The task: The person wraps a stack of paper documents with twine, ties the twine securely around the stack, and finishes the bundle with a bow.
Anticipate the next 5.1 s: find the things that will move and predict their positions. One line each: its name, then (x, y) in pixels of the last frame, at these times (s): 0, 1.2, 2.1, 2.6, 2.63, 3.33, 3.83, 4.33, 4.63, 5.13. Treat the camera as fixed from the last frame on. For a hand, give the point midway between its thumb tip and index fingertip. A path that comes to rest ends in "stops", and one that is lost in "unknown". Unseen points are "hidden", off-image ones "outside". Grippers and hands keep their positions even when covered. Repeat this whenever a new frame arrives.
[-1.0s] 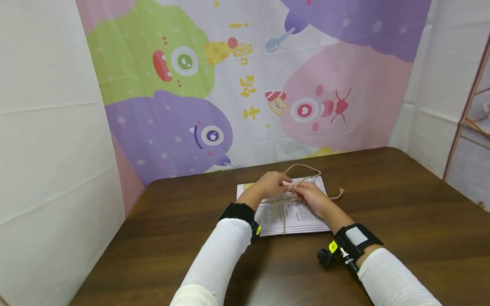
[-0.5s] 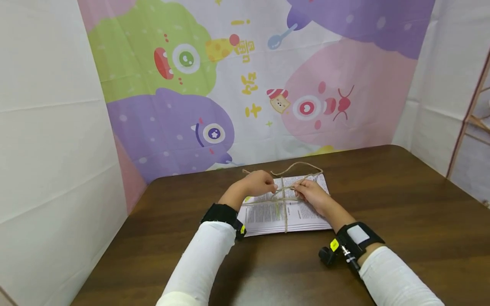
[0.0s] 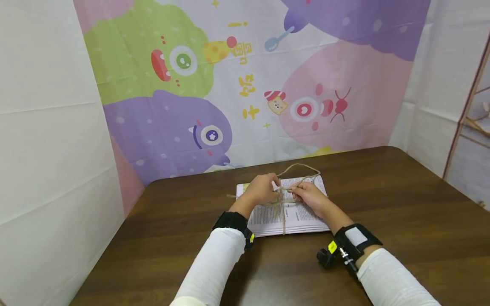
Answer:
beige twine: (284, 192) (282, 194) (281, 196) (281, 199) (281, 199) (284, 197) (284, 197) (284, 197) (284, 197) (269, 208)
stack of printed paper documents: (283, 207) (283, 207) (283, 207) (283, 207) (283, 207) (287, 207) (288, 207) (288, 206) (287, 207) (273, 217)
left hand: (275, 191) (263, 185) (256, 190) (249, 198) (247, 198) (239, 201) (238, 203) (240, 192) (240, 200) (222, 211)
right hand: (286, 189) (285, 191) (284, 192) (291, 192) (293, 192) (309, 191) (309, 191) (314, 182) (307, 194) (294, 205)

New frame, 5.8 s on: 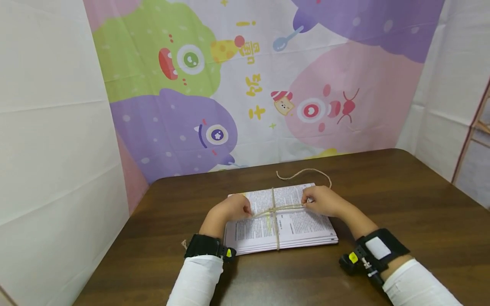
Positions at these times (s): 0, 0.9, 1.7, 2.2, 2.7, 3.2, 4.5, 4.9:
left hand: (247, 214) (253, 191) (257, 191) (267, 207) (271, 209) (267, 205) (259, 186) (261, 202)
right hand: (299, 203) (301, 199) (308, 195) (299, 192) (246, 192) (255, 173) (265, 179) (265, 179)

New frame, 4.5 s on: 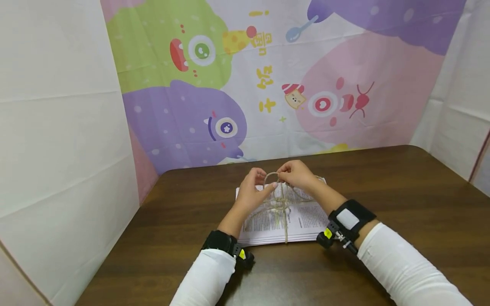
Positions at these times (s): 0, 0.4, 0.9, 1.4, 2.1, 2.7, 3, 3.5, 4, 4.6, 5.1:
left hand: (268, 180) (270, 197) (263, 201) (261, 203) (249, 216) (260, 189) (270, 191) (272, 187) (272, 186) (276, 189) (273, 190)
right hand: (274, 174) (274, 173) (276, 174) (277, 175) (275, 181) (267, 182) (271, 183) (277, 194) (276, 198) (281, 187) (282, 192)

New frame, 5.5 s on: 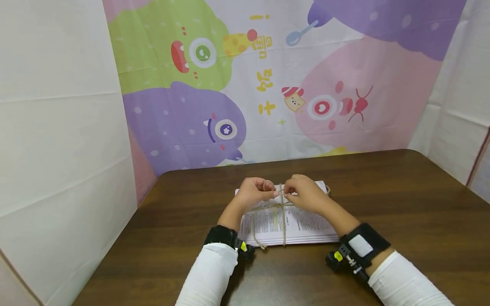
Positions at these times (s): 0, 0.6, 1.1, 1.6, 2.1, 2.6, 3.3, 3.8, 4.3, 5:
left hand: (272, 191) (266, 187) (255, 195) (250, 202) (248, 203) (245, 195) (265, 231) (263, 243) (274, 207) (278, 203)
right hand: (281, 193) (289, 186) (302, 190) (314, 198) (326, 201) (318, 188) (279, 206) (278, 204) (278, 198) (284, 188)

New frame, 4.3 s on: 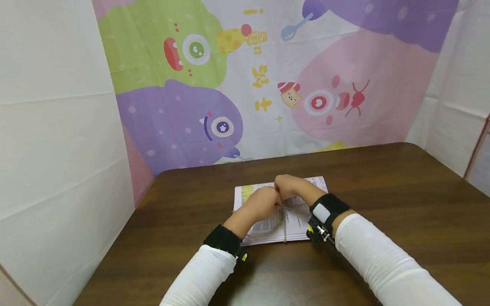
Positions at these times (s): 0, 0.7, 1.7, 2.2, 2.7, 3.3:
left hand: (272, 205) (276, 201) (264, 189) (265, 187) (266, 174) (264, 172)
right hand: (276, 195) (281, 186) (281, 191) (289, 191) (290, 199) (291, 219)

